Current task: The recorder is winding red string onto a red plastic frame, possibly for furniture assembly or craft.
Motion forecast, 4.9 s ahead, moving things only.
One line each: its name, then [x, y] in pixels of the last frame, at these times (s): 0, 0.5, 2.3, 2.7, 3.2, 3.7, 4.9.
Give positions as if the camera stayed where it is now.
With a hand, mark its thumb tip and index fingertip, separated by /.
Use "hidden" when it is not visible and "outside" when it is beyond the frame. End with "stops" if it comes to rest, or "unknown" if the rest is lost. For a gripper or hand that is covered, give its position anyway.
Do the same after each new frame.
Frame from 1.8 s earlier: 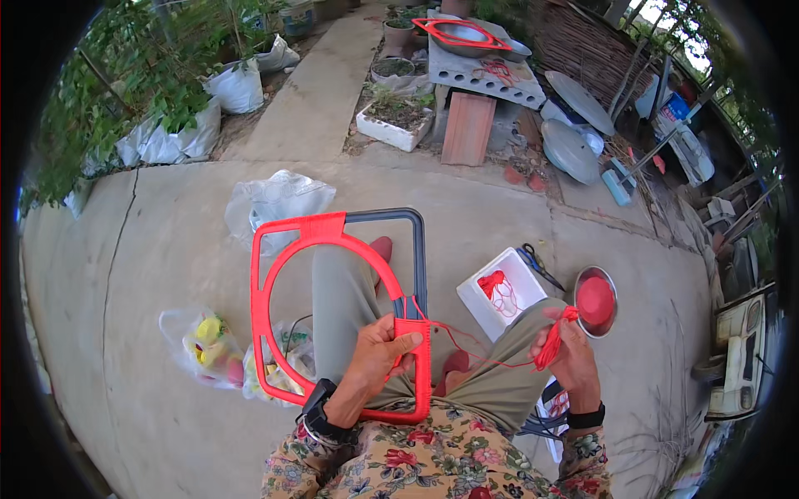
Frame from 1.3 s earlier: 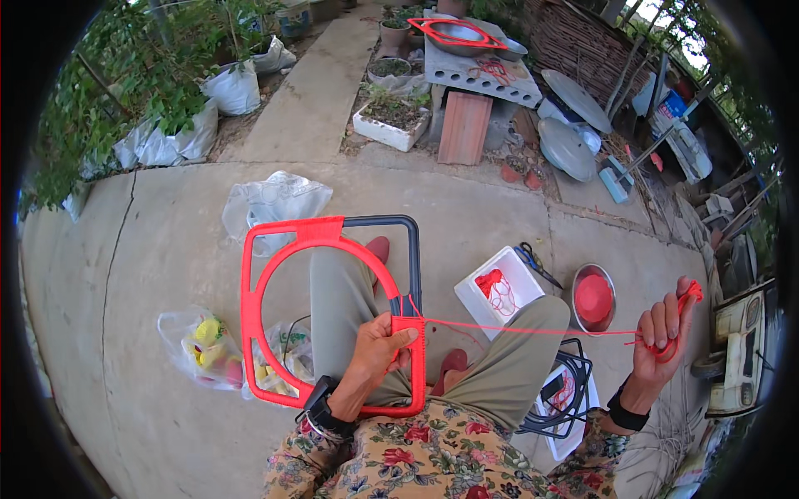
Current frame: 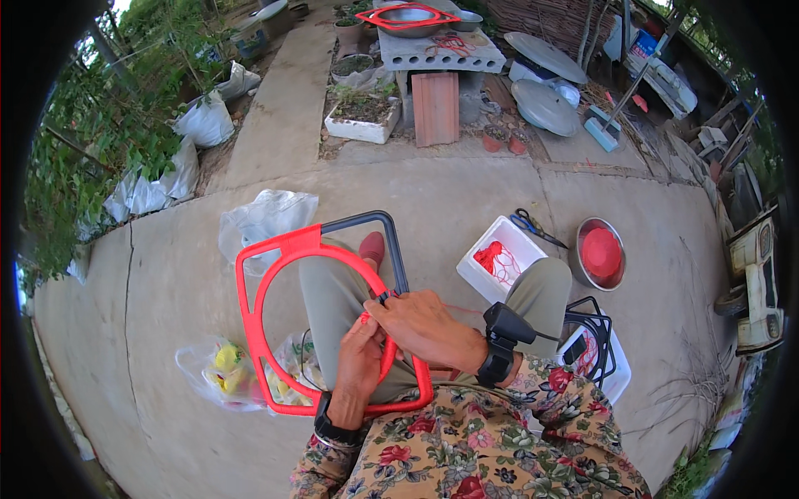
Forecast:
bundle of red string: [367, 319] [371, 319] [402, 313] [405, 308] [405, 302] [411, 310] [511, 279]
left hand: [369, 320]/[386, 309] [359, 316]/[373, 314] [387, 324]/[401, 326] [393, 322]/[403, 324] [361, 315]/[378, 308] [381, 319]/[389, 312] [376, 316]/[377, 310]
right hand: [386, 324]/[380, 310] [461, 334]/[441, 311] [410, 319]/[400, 317] [405, 319]/[400, 331] [410, 319]/[404, 319] [406, 320]/[399, 311] [513, 284]/[498, 289]

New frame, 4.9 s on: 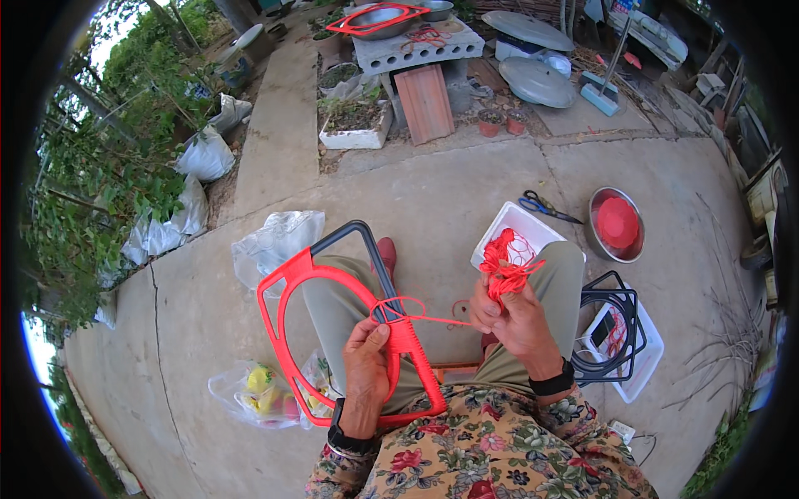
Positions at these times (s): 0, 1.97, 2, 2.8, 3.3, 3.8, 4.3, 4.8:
bundle of red string: [506, 274] [535, 271] [535, 270] [545, 235] [561, 250] [456, 357] [461, 396] [467, 338]
left hand: [380, 326]/[382, 319] [379, 327]/[371, 322] [378, 326]/[371, 321] [397, 310]/[413, 316] [397, 314]/[408, 315] [380, 317]/[392, 320] [390, 330]/[402, 330] [385, 338]/[401, 330]
right hand: [507, 280]/[494, 287] [529, 270]/[523, 277] [530, 269]/[525, 275] [535, 239]/[530, 232] [546, 246]/[538, 226] [462, 361]/[440, 339] [464, 394]/[442, 373] [461, 311]/[456, 319]

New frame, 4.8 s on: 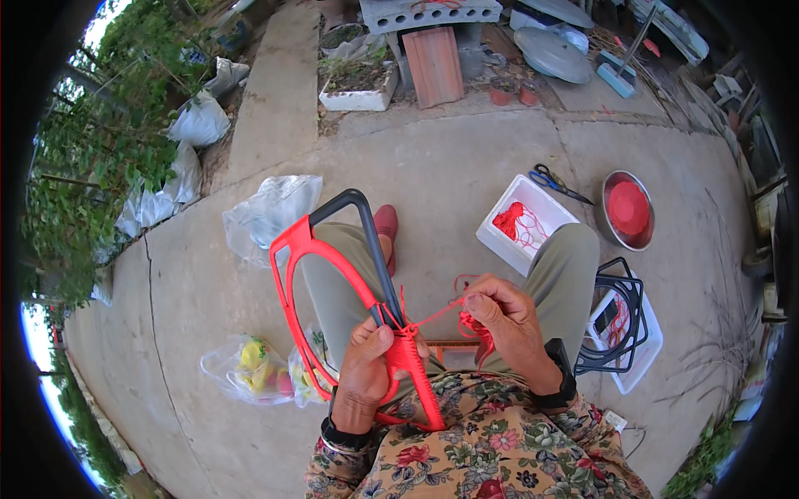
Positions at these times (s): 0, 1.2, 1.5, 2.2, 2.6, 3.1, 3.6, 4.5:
square frame wrapped in red string: [347, 314] [335, 317] [316, 329] [283, 374] [300, 330] [412, 221] [547, 149] [600, 169]
bundle of red string: [478, 331] [459, 348] [442, 337] [354, 421] [443, 392] [549, 338] [595, 269] hidden
left hand: [386, 329]/[404, 319] [394, 344]/[402, 331] [375, 365]/[386, 346] [332, 398]/[342, 377] [378, 323]/[380, 305] [322, 327]/[344, 299] unknown
right hand: [473, 301]/[466, 308] [447, 306]/[446, 321] [434, 290]/[430, 307] [369, 452]/[358, 442] [412, 382]/[410, 357] [549, 301]/[521, 288] [607, 225]/[596, 215] [643, 243]/[636, 269]

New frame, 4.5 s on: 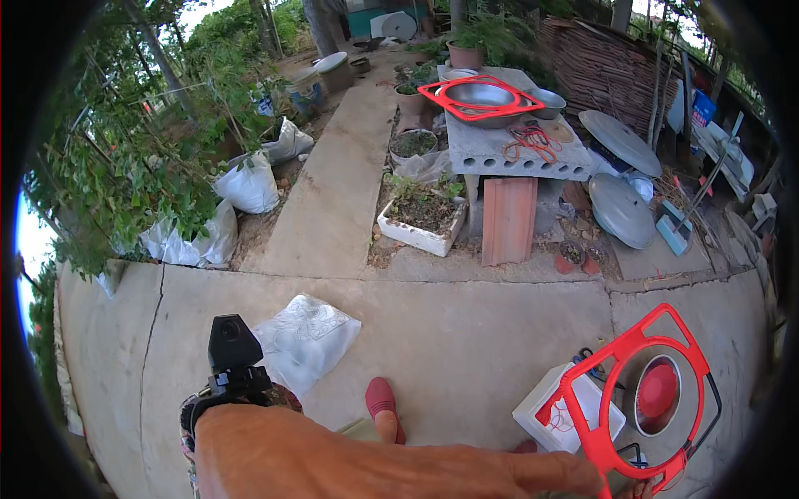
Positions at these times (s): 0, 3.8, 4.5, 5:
square frame wrapped in red string: [647, 402] [645, 446] [643, 446] [613, 434]
right hand: [655, 478]/[639, 498] [637, 475]/[632, 475] [631, 472]/[621, 476] [635, 465]/[630, 468]

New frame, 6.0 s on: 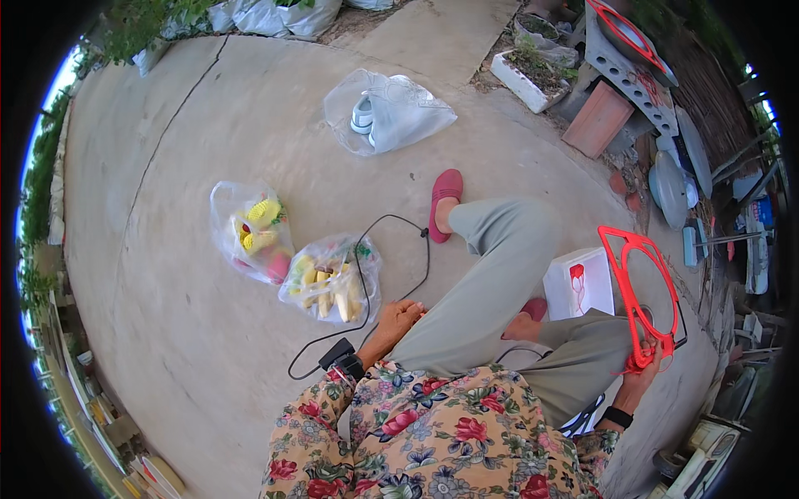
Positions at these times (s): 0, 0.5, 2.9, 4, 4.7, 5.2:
bundle of red string: [642, 359] [646, 355] [618, 338] [620, 332] [617, 338] [619, 341]
left hand: [416, 303]/[418, 313] [392, 356]/[395, 357] [420, 352]/[417, 339] [395, 354]/[391, 337] [426, 347]/[425, 317] [433, 368]/[420, 362]
right hand: [661, 338]/[655, 340] [663, 339]/[657, 340] [642, 324]/[635, 329] [643, 315]/[636, 320] [639, 321]/[634, 327] [640, 326]/[634, 331]

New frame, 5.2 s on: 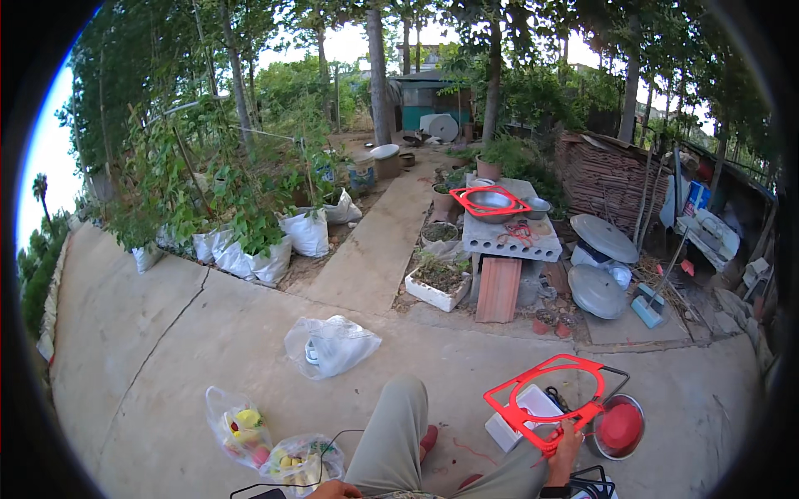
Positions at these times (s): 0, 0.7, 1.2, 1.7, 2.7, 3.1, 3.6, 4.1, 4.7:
square frame wrapped in red string: [557, 398] [556, 399] [565, 407] [563, 409] [562, 408] [559, 409] [539, 402] stops
bundle of red string: [554, 442] [555, 443] [562, 450] [565, 451] [569, 451] [567, 450] [556, 440] stops
left hand: outside [389, 451]/[382, 451] outside [366, 444]/[371, 452] [434, 427]/[447, 432] [356, 415]/[391, 425] [386, 473]/[415, 482] [378, 489]/[406, 497] outside
right hand: [568, 419]/[565, 427] [567, 421]/[566, 425] [578, 428]/[576, 431] [578, 428]/[577, 432] [583, 427]/[579, 433] [579, 427]/[576, 431] [566, 418]/[564, 421] stops

